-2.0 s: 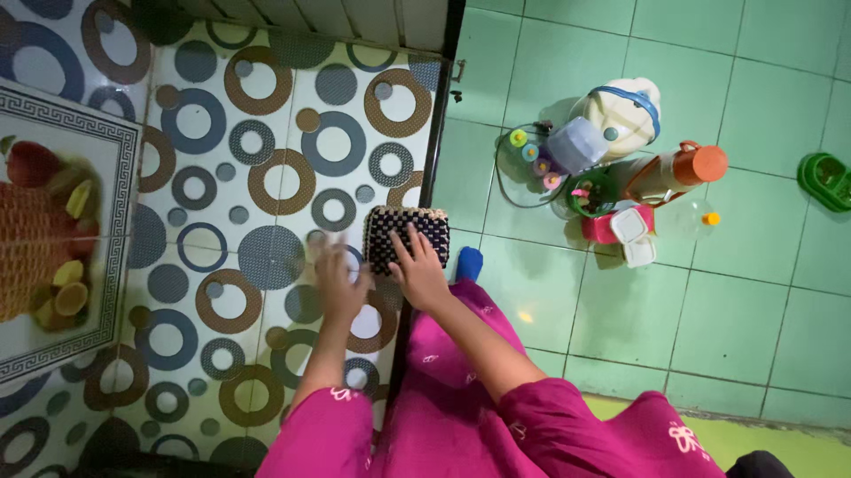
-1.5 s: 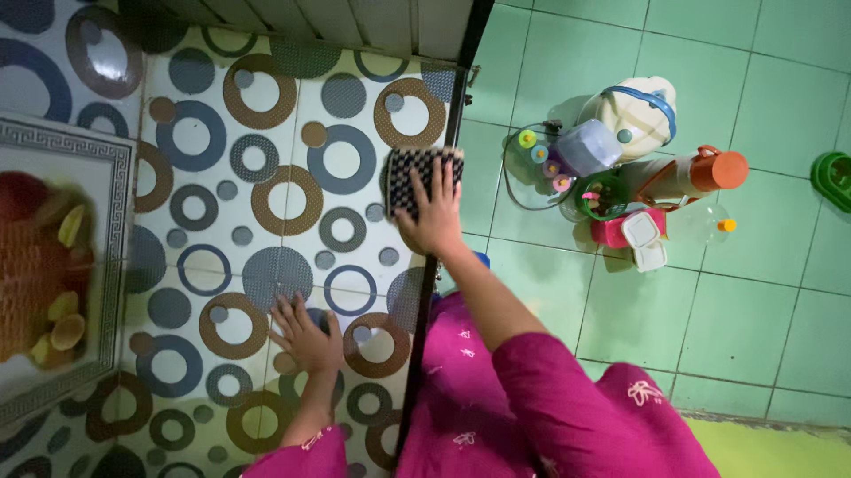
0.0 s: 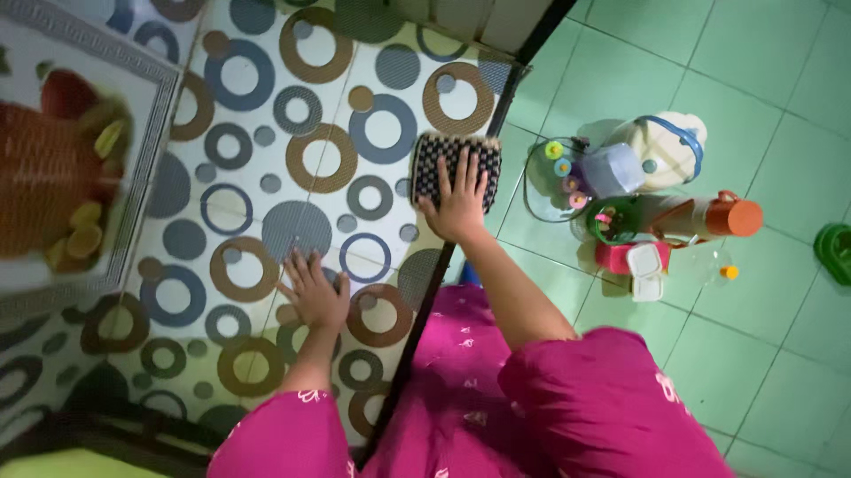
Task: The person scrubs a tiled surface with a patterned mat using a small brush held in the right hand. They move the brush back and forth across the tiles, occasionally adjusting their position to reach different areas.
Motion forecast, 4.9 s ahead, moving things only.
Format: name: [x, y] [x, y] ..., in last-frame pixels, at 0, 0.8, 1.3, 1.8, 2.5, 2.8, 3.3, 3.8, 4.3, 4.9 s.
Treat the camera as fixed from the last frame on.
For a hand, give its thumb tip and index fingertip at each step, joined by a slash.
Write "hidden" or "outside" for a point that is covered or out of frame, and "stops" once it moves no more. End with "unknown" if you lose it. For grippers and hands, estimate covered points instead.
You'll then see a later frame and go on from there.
black and beige checkered woven cloth: [456, 171] [378, 284] [345, 382] [325, 287] [350, 302] [325, 231] [288, 204] [182, 165] [312, 84] [425, 159]
left hand: [342, 274]/[311, 252] [418, 307]/[372, 278] [387, 384]/[334, 382] [372, 302]/[330, 274] [290, 293]/[255, 285] [266, 253]/[231, 241] [248, 242]/[212, 226] [240, 240]/[204, 228] [241, 240]/[205, 227] [269, 244]/[245, 221]
right hand: [420, 201]/[444, 157] [410, 291]/[386, 276] [417, 353]/[394, 341] [364, 311]/[341, 293] [351, 350]/[331, 304] [312, 268]/[307, 219] [285, 257]/[267, 217] [180, 198]/[154, 164] [307, 106]/[295, 74] [419, 175]/[430, 144]

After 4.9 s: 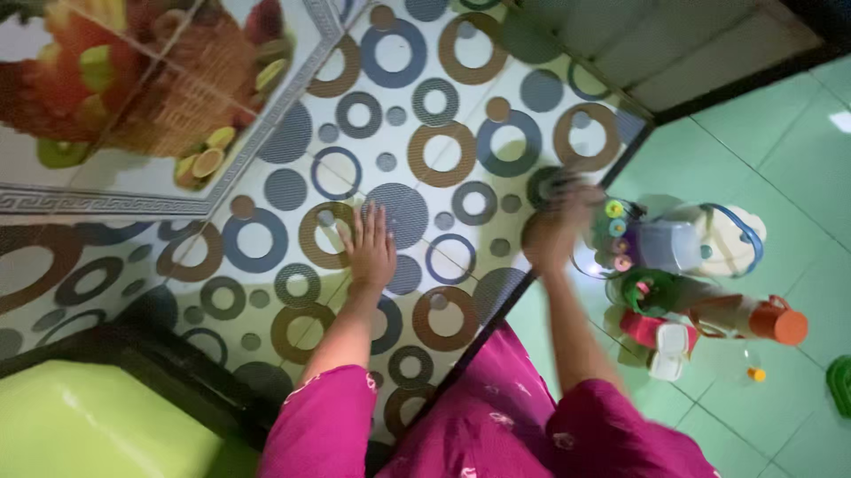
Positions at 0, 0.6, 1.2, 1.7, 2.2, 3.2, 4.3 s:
black and beige checkered woven cloth: [564, 199] [474, 142] [593, 133] [545, 235] [481, 244] [529, 230] [438, 284]
left hand: [389, 235]/[378, 207] [432, 243]/[411, 214] [429, 241]/[410, 213] [427, 241]/[406, 215] [489, 277]/[480, 235] [538, 268]/[554, 230] [455, 320]/[456, 281]
right hand: [551, 212]/[575, 188] [450, 157]/[459, 124] [573, 150]/[587, 115] [534, 260]/[553, 224] [533, 252]/[514, 250] [580, 310]/[548, 304] [536, 305]/[527, 325]

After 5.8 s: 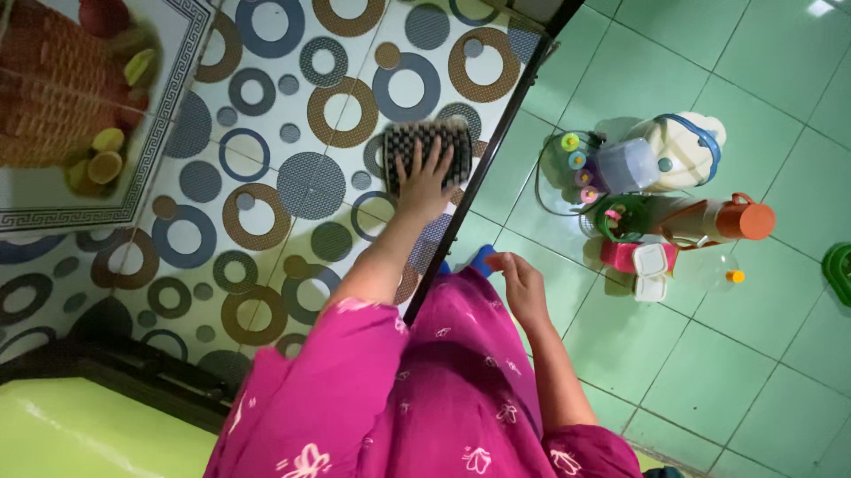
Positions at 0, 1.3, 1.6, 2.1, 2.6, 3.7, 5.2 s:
black and beige checkered woven cloth: [428, 157] [438, 226] [445, 168] [413, 192] [413, 113] [386, 111] [380, 217]
left hand: [457, 182]/[451, 143] [455, 261]/[462, 221] [461, 205]/[471, 164] [440, 226]/[435, 182] [453, 132]/[440, 92] [421, 136]/[411, 99] [412, 246]/[407, 209]
right hand: [507, 254]/[491, 260] [494, 253]/[505, 227] [501, 253]/[514, 227] [506, 246]/[519, 221] [501, 236]/[512, 210] [482, 229]/[489, 204] [476, 236]/[481, 214]

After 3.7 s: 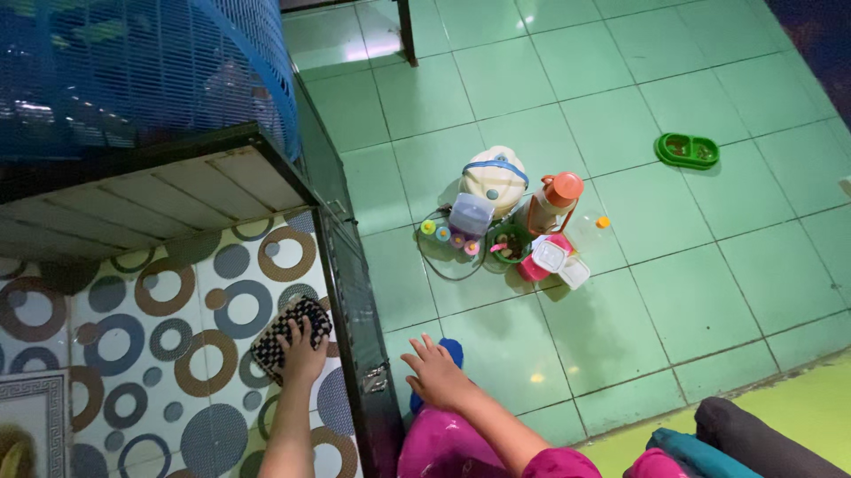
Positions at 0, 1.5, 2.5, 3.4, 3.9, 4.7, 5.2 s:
black and beige checkered woven cloth: [291, 337] [333, 423] [318, 372] [323, 324] [298, 442] [377, 349] [320, 390]
left hand: [329, 335]/[307, 314] [375, 428]/[353, 398] [353, 377]/[330, 353] [360, 346]/[344, 312] [341, 435]/[311, 413] [407, 365]/[398, 343] [351, 416]/[324, 386]
right hand: [410, 381]/[404, 357] [409, 390]/[403, 368] [413, 389]/[408, 368] [415, 387]/[409, 364] [409, 407]/[398, 383] [417, 382]/[407, 364] [352, 427]/[337, 404]

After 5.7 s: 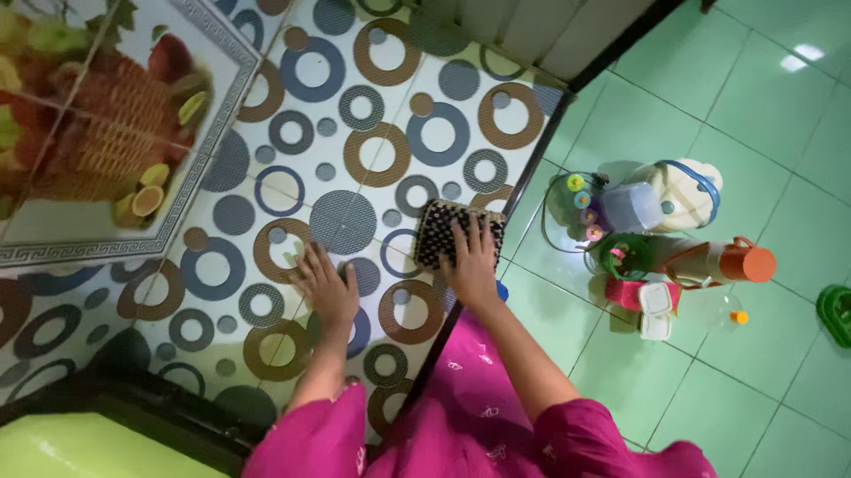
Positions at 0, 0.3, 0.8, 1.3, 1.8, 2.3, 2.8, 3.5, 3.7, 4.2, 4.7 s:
black and beige checkered woven cloth: [460, 238] [432, 257] [391, 162] [469, 99] [436, 235] [456, 104] [574, 132] [495, 99] [549, 111] [432, 249] [495, 143]
right hand: [443, 256]/[455, 222] [399, 275]/[419, 230] [355, 187]/[367, 135] [445, 102]/[474, 64] [391, 259]/[426, 219] [438, 131]/[438, 99] [556, 147]/[585, 128] [475, 115]/[484, 79] [549, 138]/[543, 98] [420, 266]/[426, 234] [463, 166]/[483, 131]

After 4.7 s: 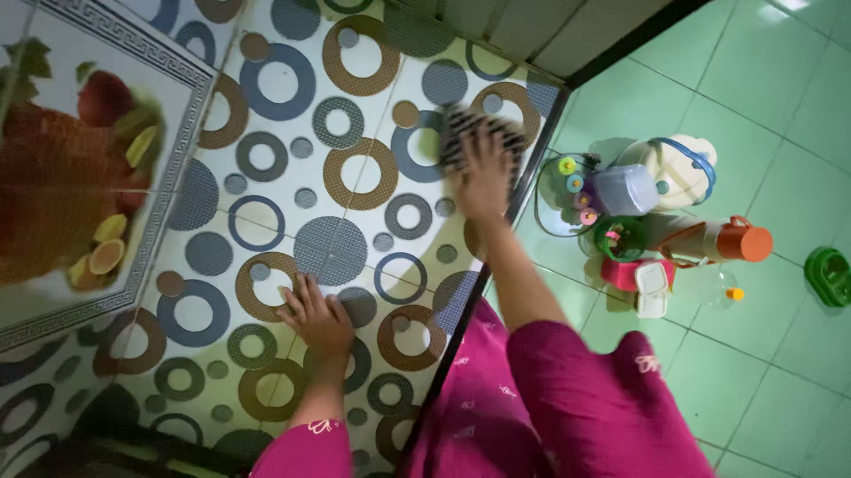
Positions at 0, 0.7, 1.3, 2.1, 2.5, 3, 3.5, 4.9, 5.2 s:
black and beige checkered woven cloth: [480, 143] [391, 280] [473, 120] [346, 242] [428, 106] [436, 235] [266, 208] [252, 158] [321, 139]
right hand: [448, 170]/[465, 133] [374, 302]/[380, 266] [446, 146]/[460, 108] [338, 278]/[325, 245] [410, 133]/[410, 97] [406, 255]/[418, 219] [261, 247]/[239, 217] [259, 207]/[238, 175] [345, 161]/[320, 130]

